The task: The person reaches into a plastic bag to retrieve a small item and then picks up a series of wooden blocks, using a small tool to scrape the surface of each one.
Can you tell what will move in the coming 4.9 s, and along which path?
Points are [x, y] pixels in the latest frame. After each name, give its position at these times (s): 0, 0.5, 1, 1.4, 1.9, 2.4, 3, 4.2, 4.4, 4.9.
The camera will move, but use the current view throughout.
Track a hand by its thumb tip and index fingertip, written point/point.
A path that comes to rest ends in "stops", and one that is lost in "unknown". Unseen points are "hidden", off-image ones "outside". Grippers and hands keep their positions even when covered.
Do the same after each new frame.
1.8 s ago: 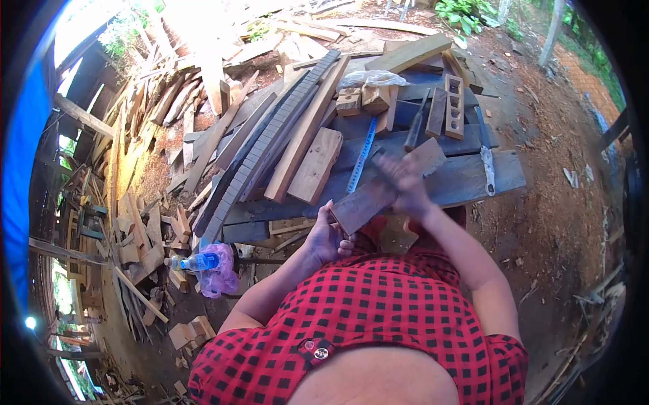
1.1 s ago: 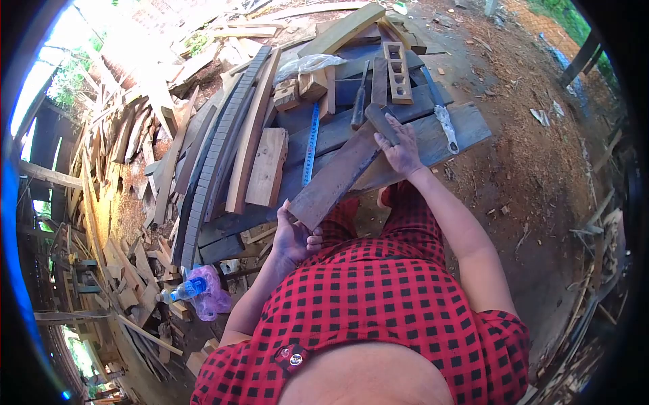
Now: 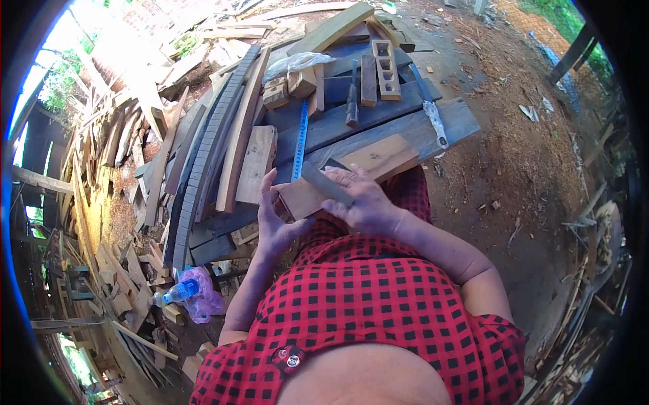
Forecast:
short thick wooden block: [353, 172] [351, 179] [358, 175] [360, 170] [355, 175] [338, 155] [232, 127] [360, 28] [362, 34] [363, 38]
dark gray sanding tool: [327, 184] [329, 188] [423, 119] [338, 174] [363, 158] [446, 129] [387, 135] [379, 141] stops
left hand: [314, 221]/[276, 170] [318, 223]/[276, 174] [318, 219]/[309, 177] [308, 221]/[320, 196] [306, 219]/[318, 199] [297, 185]/[278, 158] [187, 167]/[176, 158] [341, 22]/[332, 28] [336, 34]/[330, 42] [346, 38]/[335, 52]
right hand: [327, 205]/[320, 178] [329, 206]/[323, 177] [421, 123]/[419, 118] [343, 189]/[338, 161] [359, 178]/[357, 153] [446, 135]/[442, 130] [383, 148]/[387, 131] [373, 149]/[378, 128] [372, 149]/[377, 129] unknown

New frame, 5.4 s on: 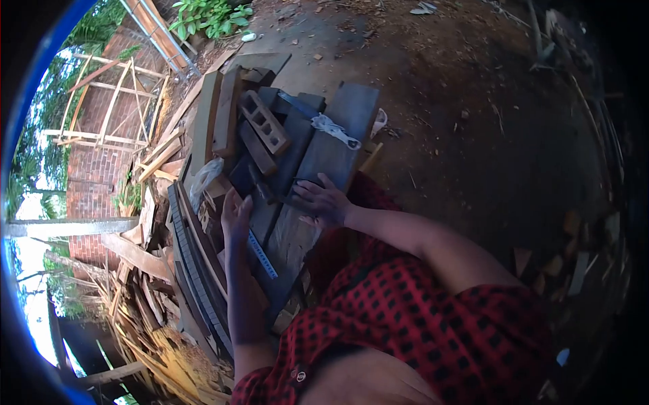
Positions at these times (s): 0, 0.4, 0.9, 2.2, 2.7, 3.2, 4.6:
dark gray sanding tool: [301, 204] [296, 204] [296, 205] [298, 201] [298, 203] [295, 208] [309, 166]
long light brown wooden plank: [206, 248] [206, 248] [206, 248] [206, 248] [206, 248] [221, 252] [220, 223]
left hand: [248, 199]/[236, 188] [264, 266]/[245, 235] unknown
right hand: [304, 217]/[292, 198] [303, 219]/[295, 199] [304, 219]/[293, 198] [303, 215]/[293, 196] [303, 215]/[291, 198] [299, 221]/[286, 203] [303, 178]/[304, 168]

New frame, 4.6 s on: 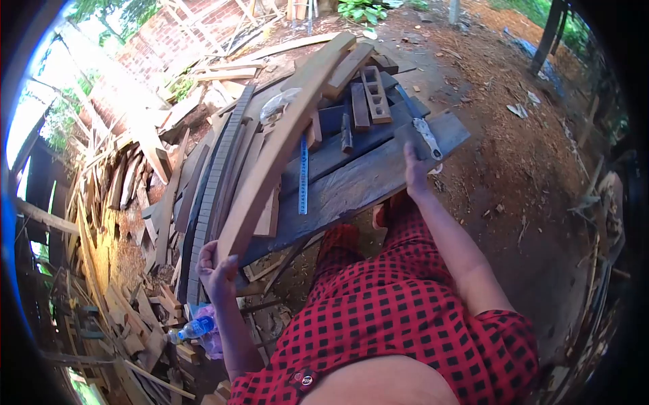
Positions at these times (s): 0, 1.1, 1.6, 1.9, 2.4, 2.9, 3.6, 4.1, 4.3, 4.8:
dark gray sanding tool: [411, 141] [253, 246] [352, 152] [384, 121] [287, 201] [284, 199] [286, 194] [329, 159] [381, 119] [265, 246]
long light brown wooden plank: [281, 140] [333, 183] [325, 191] [316, 193] [326, 186] stops
left hand: [232, 257]/[220, 244] [263, 259]/[213, 228] [268, 267]/[206, 234] [253, 260]/[210, 237] [213, 254]/[232, 239] [218, 254]/[236, 242] [221, 255]/[239, 244] [224, 258]/[243, 247] stops
right hand: [405, 144]/[402, 141] [267, 265]/[248, 233] [351, 165]/[347, 143] [378, 130]/[385, 117] [287, 218]/[281, 189] [291, 216]/[274, 190] [292, 209]/[282, 189] [330, 171]/[329, 162] [376, 127]/[381, 117] [273, 262]/[248, 237]

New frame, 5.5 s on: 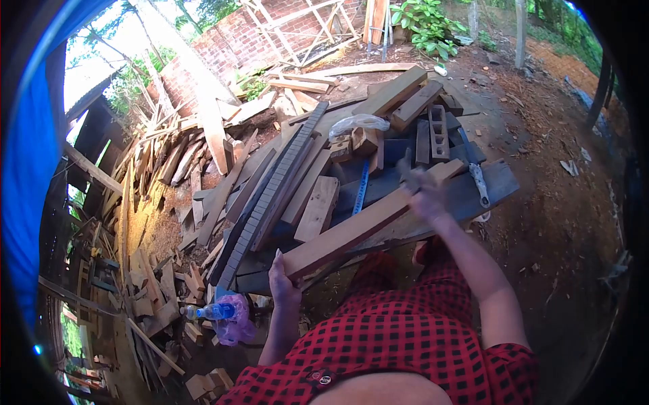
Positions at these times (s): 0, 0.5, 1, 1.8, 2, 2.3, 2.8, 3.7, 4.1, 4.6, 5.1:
dark gray sanding tool: [409, 176] [402, 184] [460, 157] [327, 246] [381, 210] [443, 167] [414, 177] [408, 200] [324, 254] [447, 171] [438, 188]
long light brown wooden plank: [377, 216] [376, 214] [373, 216] [377, 218] [372, 220] [376, 221] [374, 222] [377, 227] [375, 221] [376, 225] [343, 153]
left hand: [276, 254]/[285, 252] [278, 251]/[286, 253] [298, 262]/[289, 246] [299, 270]/[286, 252] [297, 271]/[289, 253] [304, 274]/[295, 256] [304, 278]/[300, 260] [290, 264]/[308, 270] [284, 259]/[305, 260] [286, 262]/[311, 262] [236, 244]/[265, 244]
right hand: [405, 186]/[410, 175] [400, 195]/[399, 182] [448, 162]/[451, 158] [328, 267]/[318, 241] [379, 222]/[377, 204] [437, 177]/[446, 170] [411, 189]/[410, 180] [396, 209]/[398, 189] [325, 271]/[313, 250] [441, 180]/[448, 170] [431, 196]/[441, 186]

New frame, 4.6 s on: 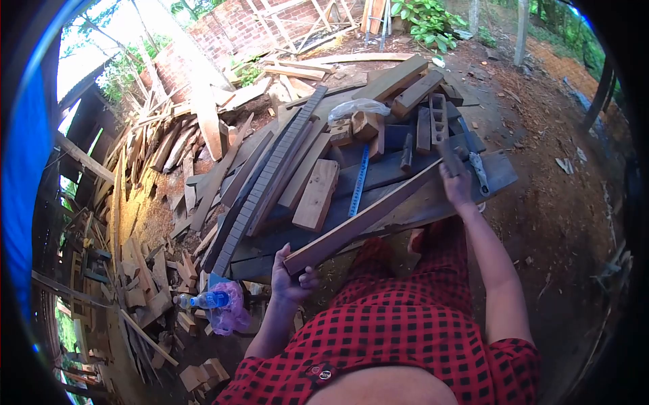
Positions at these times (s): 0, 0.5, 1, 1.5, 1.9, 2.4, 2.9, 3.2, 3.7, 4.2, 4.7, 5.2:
dark gray sanding tool: [449, 158] [439, 174] [430, 179] [427, 180] [427, 179] [427, 180] [426, 180] [426, 181] [445, 171] [521, 185] [450, 164] [405, 182]
long light brown wooden plank: [377, 210] [345, 135] [363, 80] [384, 80] [377, 85] stops
long gray slat with saw marks: [262, 179] [262, 179] [262, 179] [262, 179] [262, 179] [262, 179] [268, 159] [269, 162] [310, 135] [399, 175] [391, 181] [377, 174]
left hand: [285, 246]/[312, 246] [235, 226]/[266, 226] [316, 89]/[330, 95] [344, 94]/[352, 101] [332, 96]/[334, 103] [312, 139]/[301, 134] [249, 238]/[232, 229] [249, 231]/[233, 228] [251, 230]/[238, 223] [310, 217]/[299, 199] [317, 222]/[308, 200] [322, 207]/[312, 189]
right hand: [443, 166]/[450, 156] [433, 182]/[442, 173] [424, 189]/[431, 172] [422, 188]/[430, 171] [422, 188]/[428, 171] [419, 188]/[426, 171] [419, 191]/[427, 173] [420, 191]/[430, 172] [438, 177]/[444, 173] [516, 180]/[515, 177] [441, 169]/[449, 163] [400, 193]/[404, 169]

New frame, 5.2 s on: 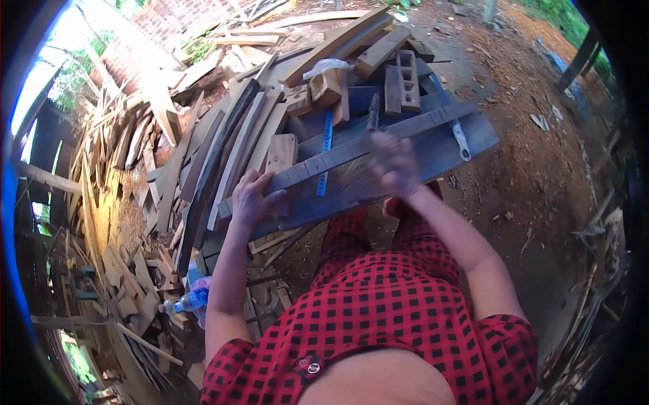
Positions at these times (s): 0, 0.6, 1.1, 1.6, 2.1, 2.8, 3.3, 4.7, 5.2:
dark gray sanding tool: [377, 154] [352, 158] hidden hidden hidden [430, 115] [437, 92] [371, 147] [460, 98]
long gray slat with saw marks: [345, 153] [348, 149] [340, 140] [339, 142] [337, 139] [337, 140] [343, 138] [352, 144] [358, 146]
left hand: [286, 193]/[272, 173] [290, 180]/[278, 156] [286, 194]/[273, 165] [286, 195]/[271, 163] [285, 196]/[272, 164] [285, 194]/[272, 162] [286, 195]/[273, 161] [293, 185]/[276, 154] [290, 183]/[278, 149]
right hand: [373, 166]/[376, 139] [352, 172]/[348, 145] [432, 128]/[429, 114] [399, 115]/[404, 96] [377, 106]/[380, 88] [399, 101]/[403, 87] [418, 104]/[423, 91] [368, 160]/[373, 136] [447, 102]/[460, 99]

